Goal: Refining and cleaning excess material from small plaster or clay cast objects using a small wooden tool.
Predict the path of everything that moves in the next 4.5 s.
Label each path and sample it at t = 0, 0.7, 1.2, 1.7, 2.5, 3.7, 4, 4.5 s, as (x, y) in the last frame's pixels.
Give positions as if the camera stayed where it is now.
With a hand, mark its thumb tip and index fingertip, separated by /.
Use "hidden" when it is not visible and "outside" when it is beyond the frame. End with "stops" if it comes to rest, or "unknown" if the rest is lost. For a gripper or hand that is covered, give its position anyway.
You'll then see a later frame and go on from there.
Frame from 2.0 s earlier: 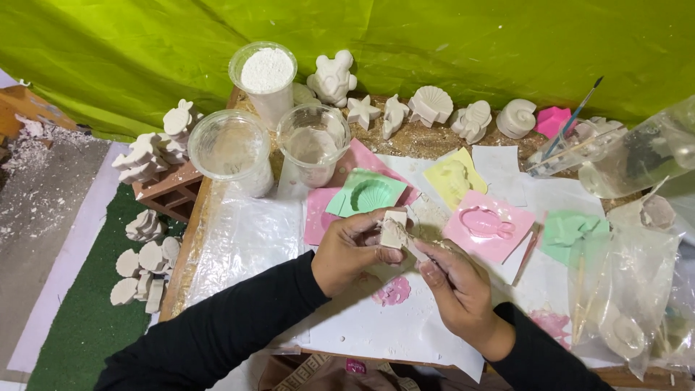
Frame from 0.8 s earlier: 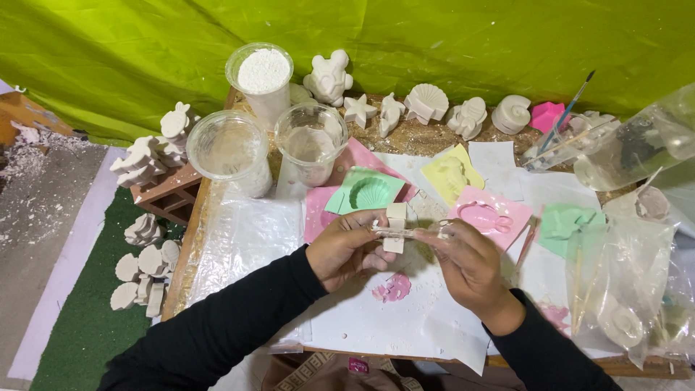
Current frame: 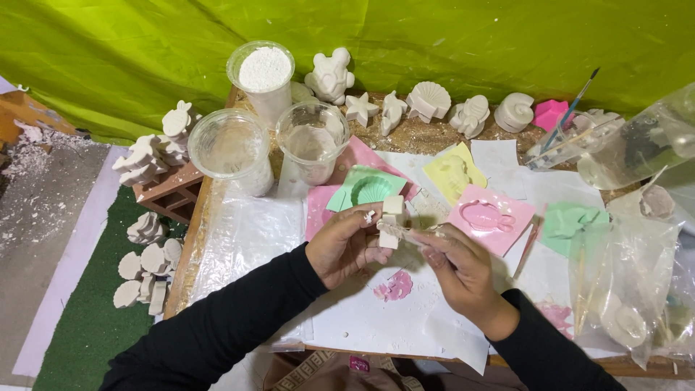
white plaster star cast: (391, 220) (387, 218) (389, 219) (407, 225) (397, 225) (395, 219) stops
plaster-coated wooden scraping stick: (404, 234) (402, 239) (404, 230) (417, 238) (415, 237) (412, 242) (414, 237) (419, 234)
left hand: (377, 212)/(398, 207) (374, 206)/(398, 205) (375, 210)/(397, 207) (393, 225)/(406, 214) (388, 221)/(401, 212) (381, 216)/(395, 201) (382, 217)/(398, 203) (378, 213)/(395, 203)
right hand: (429, 247)/(414, 233) (423, 257)/(412, 235) (428, 255)/(418, 236) (419, 253)/(426, 217) (436, 247)/(431, 239) (428, 250)/(417, 239) (429, 246)/(418, 232) (444, 247)/(433, 234)

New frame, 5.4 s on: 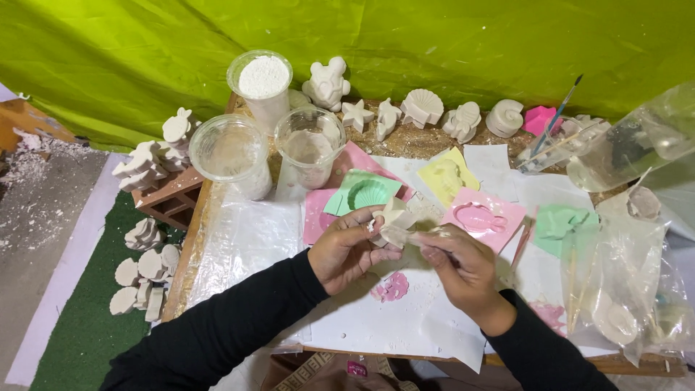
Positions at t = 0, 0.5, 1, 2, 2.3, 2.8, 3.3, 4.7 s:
plaster-coated wooden scraping stick: (410, 237) (417, 228) (422, 221) (420, 231) (420, 225) (424, 229) (412, 233) (415, 210)
right hand: (427, 247)/(419, 236) (435, 243)/(426, 232) (443, 241)/(436, 230) (436, 242)/(428, 234) (446, 238)/(438, 228) (451, 241)/(441, 231) (433, 244)/(422, 239) (428, 227)/(425, 212)

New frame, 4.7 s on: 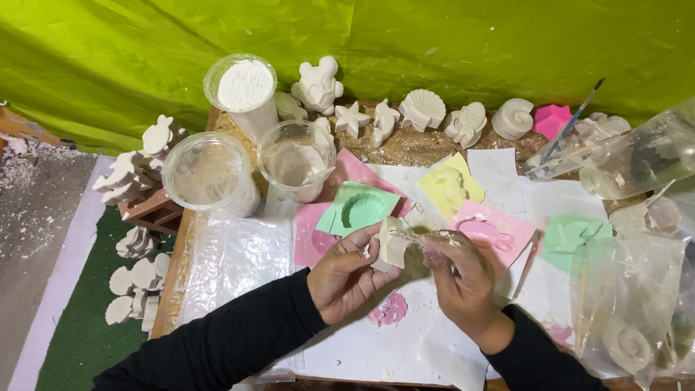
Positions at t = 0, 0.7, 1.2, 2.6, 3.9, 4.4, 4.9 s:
plaster-coated wooden scraping stick: (414, 238) (405, 259) (404, 263) (403, 268) (402, 271) (393, 273) (408, 249)
right hand: (428, 256)/(425, 241) (422, 270)/(412, 253) (423, 276)/(413, 261) (427, 278)/(416, 265) (424, 285)/(415, 267) (423, 281)/(409, 274) (441, 257)/(428, 253)

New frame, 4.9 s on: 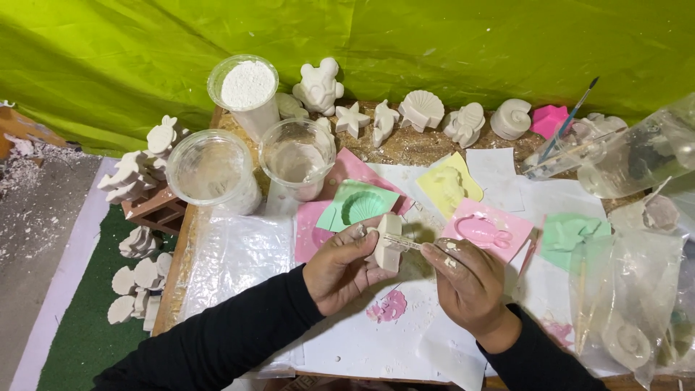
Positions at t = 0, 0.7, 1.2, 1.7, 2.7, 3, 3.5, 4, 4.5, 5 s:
white plaster star cast: (388, 242) (386, 238) (382, 235) (379, 232) (387, 239) (386, 238) (383, 236) (381, 235) (381, 233) (376, 226)
plaster-coated wooden scraping stick: (406, 243) (396, 249) (396, 248) (391, 263) (401, 253) (404, 247) (402, 248) (399, 253) (390, 274) (393, 261)
left hand: (376, 238)/(392, 221) (372, 232)/(392, 220) (367, 228)/(389, 217) (365, 226)/(385, 219) (379, 245)/(395, 222) (377, 241)/(396, 220) (373, 240)/(393, 221) (372, 238)/(392, 220) (372, 235)/(390, 219) (369, 230)/(379, 201)
right hand: (439, 252)/(426, 247) (420, 266)/(411, 250) (419, 267)/(409, 249) (414, 279)/(405, 264) (422, 271)/(412, 253) (426, 264)/(417, 248) (421, 271)/(415, 252) (422, 271)/(414, 254) (422, 282)/(409, 267) (423, 273)/(412, 262)

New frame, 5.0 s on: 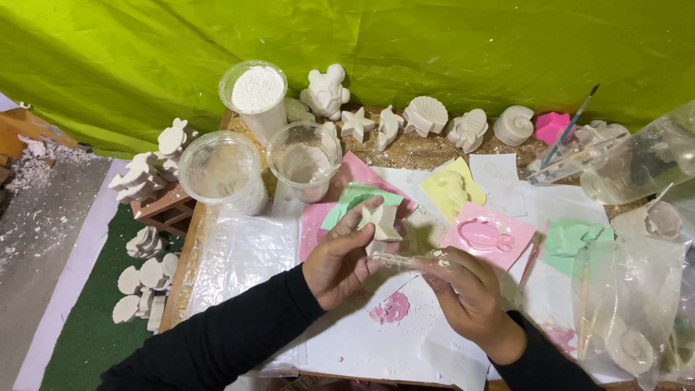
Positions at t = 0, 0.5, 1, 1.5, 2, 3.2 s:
white plaster star cast: (380, 226) (390, 239) stops
plaster-coated wooden scraping stick: (396, 260) (404, 246) (405, 249) (399, 249) (394, 258) (406, 247)
left hand: (374, 229)/(384, 201) (380, 238)/(395, 226) (376, 232)/(390, 222) stops
right hand: (426, 272)/(415, 261) (438, 256)/(419, 248) (428, 266)/(420, 252) (427, 265)/(417, 251) (421, 274)/(410, 259) (435, 258)/(422, 252)

